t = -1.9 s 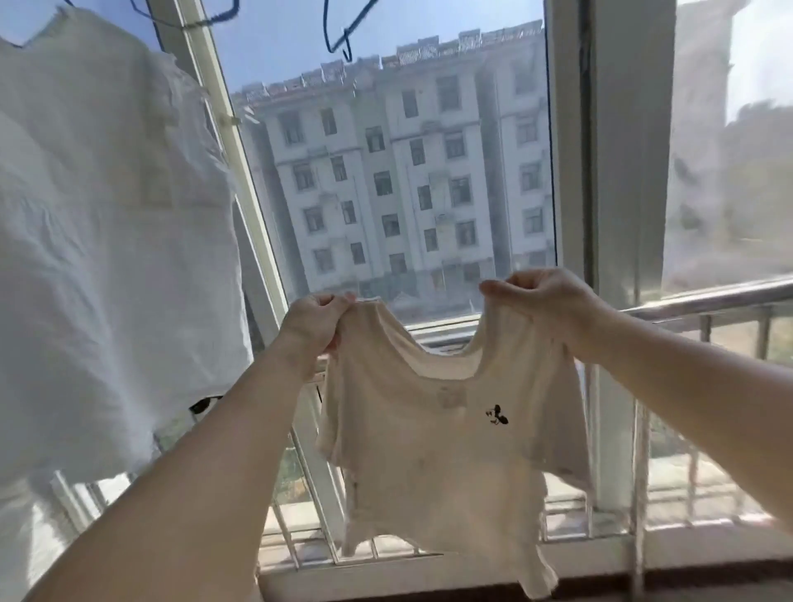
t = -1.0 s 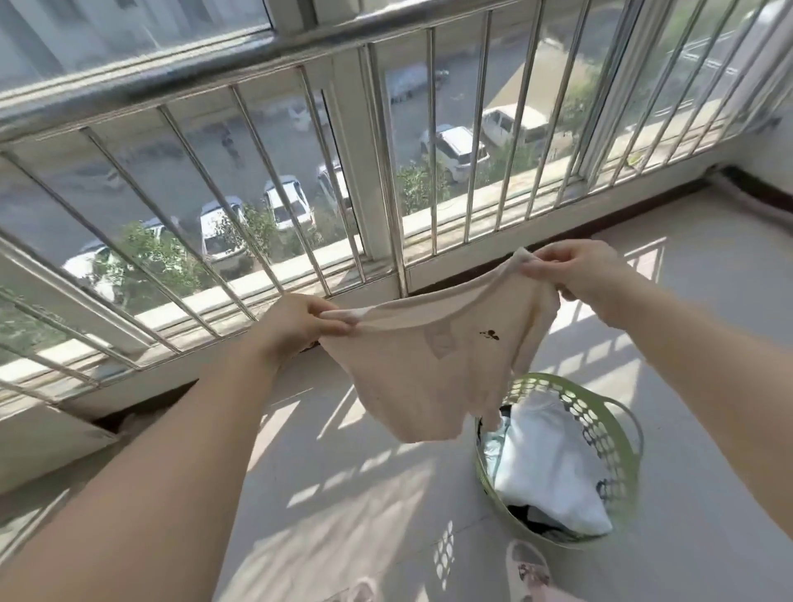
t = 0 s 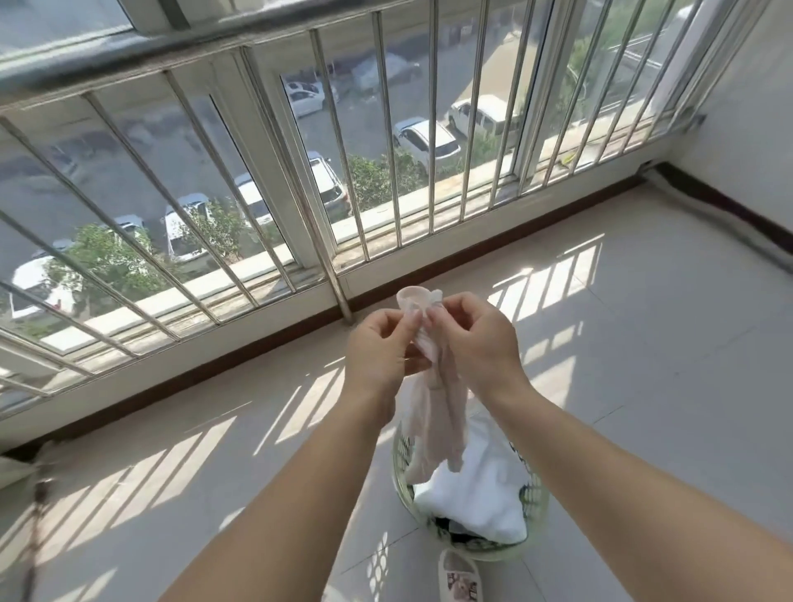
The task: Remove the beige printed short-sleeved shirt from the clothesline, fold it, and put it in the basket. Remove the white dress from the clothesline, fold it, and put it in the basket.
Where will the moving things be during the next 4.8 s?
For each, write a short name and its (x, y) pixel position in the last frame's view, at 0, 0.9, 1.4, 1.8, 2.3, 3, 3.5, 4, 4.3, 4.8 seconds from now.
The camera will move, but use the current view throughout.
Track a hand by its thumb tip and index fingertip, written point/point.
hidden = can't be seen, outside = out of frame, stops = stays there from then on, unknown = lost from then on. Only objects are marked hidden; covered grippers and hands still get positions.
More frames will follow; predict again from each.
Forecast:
beige printed short-sleeved shirt: (434, 391) (507, 412) (497, 402) (496, 367) (465, 428) (456, 439) (447, 444) (447, 444) (447, 444) hidden
left hand: (417, 309)/(419, 326) (465, 356)/(458, 337) (424, 357)/(424, 349) (444, 343)/(442, 349) (418, 462)/(430, 463) (423, 411)/(439, 398) (437, 430)/(444, 419) (350, 335)/(354, 336) (98, 309)/(112, 309) unknown
right hand: (431, 302)/(430, 314) (483, 340)/(476, 330) (519, 358)/(509, 354) (524, 339)/(512, 345) (493, 459)/(484, 467) (477, 424)/(473, 416) (466, 421)/(462, 419) (354, 336)/(359, 343) (106, 313)/(129, 324) unknown

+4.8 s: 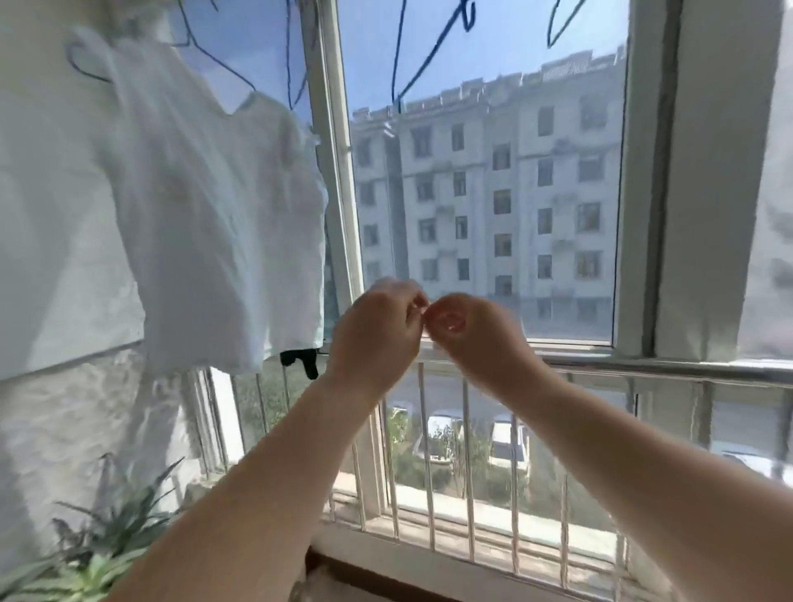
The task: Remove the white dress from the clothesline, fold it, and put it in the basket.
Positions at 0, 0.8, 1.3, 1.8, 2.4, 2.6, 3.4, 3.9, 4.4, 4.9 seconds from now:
white ruffled dress: (221, 217) (221, 217) (222, 204) (288, 201) (276, 192) (278, 191) (273, 185) (267, 197) (262, 187) (268, 203)
blue wire hanger: (186, 62) (186, 62) (186, 62) (224, 61) (241, 70) (248, 64) (237, 58) (233, 66) stops
left hand: (417, 301)/(424, 298) (149, 91)/(159, 76) (118, 38)/(104, 17) (191, 75)/(205, 73) (218, 58)/(244, 29) (241, 53)/(249, 28) (252, 43)/(246, 46) (250, 54)/(244, 46) (242, 50)/(234, 52) (210, 49)/(217, 21)
right hand: (424, 317)/(415, 320) (208, 128)/(197, 127) (196, 82)/(179, 71) (180, 46)/(211, 66) (259, 52)/(255, 48) (260, 45)/(262, 44) (280, 44)/(266, 30) (238, 50)/(246, 50) (291, 38)/(299, 49) (265, 84)/(272, 95)

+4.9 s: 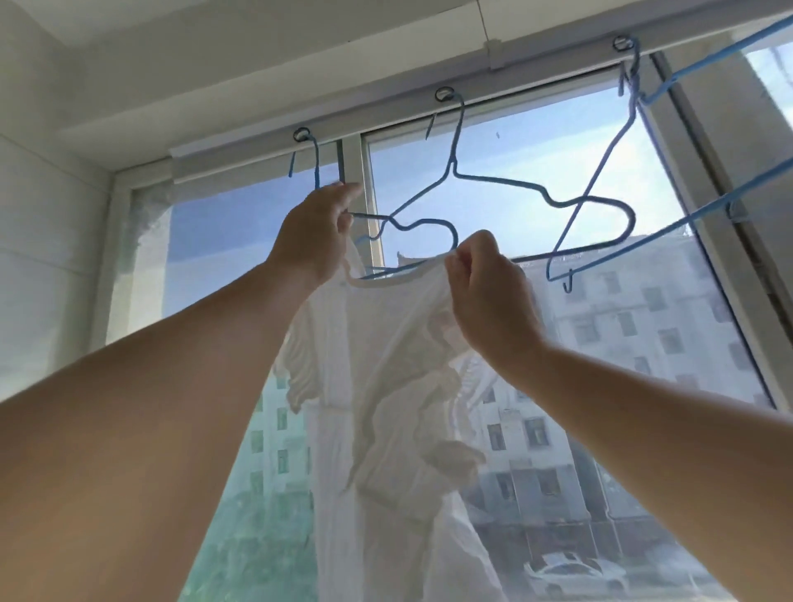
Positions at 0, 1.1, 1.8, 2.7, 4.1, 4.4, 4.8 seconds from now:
white ruffled dress: (390, 434) (400, 466) outside outside hidden hidden hidden
blue wire hanger: (353, 238) (323, 165) (323, 165) hidden hidden hidden hidden
left hand: (343, 206)/(355, 177) (327, 257)/(342, 257) (308, 460)/(305, 480) outside unknown
right hand: (452, 247)/(457, 263) (408, 279)/(411, 293) (423, 443)/(427, 442) outside unknown

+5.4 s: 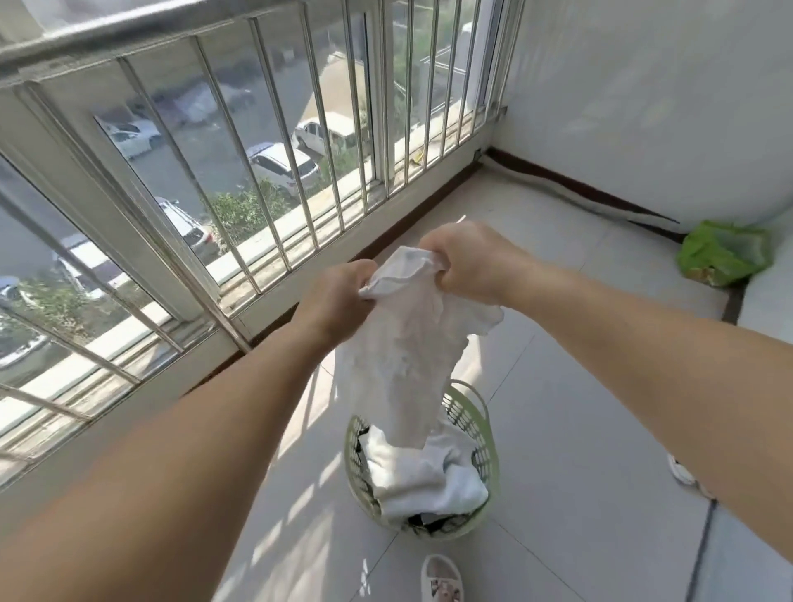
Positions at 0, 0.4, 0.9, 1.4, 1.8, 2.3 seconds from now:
white ruffled dress: (406, 348) (402, 378) (397, 455) (396, 445) stops
left hand: (365, 291)/(373, 291) (395, 384)/(396, 391) (395, 533)/(395, 532) (382, 451)/(383, 444) (374, 428)/(369, 411) (408, 471)/(394, 441)
right hand: (438, 266)/(436, 274) (445, 373)/(445, 376) (444, 531)/(436, 532) (410, 422)/(401, 417) (402, 396)/(392, 385) (408, 470)/(395, 438)

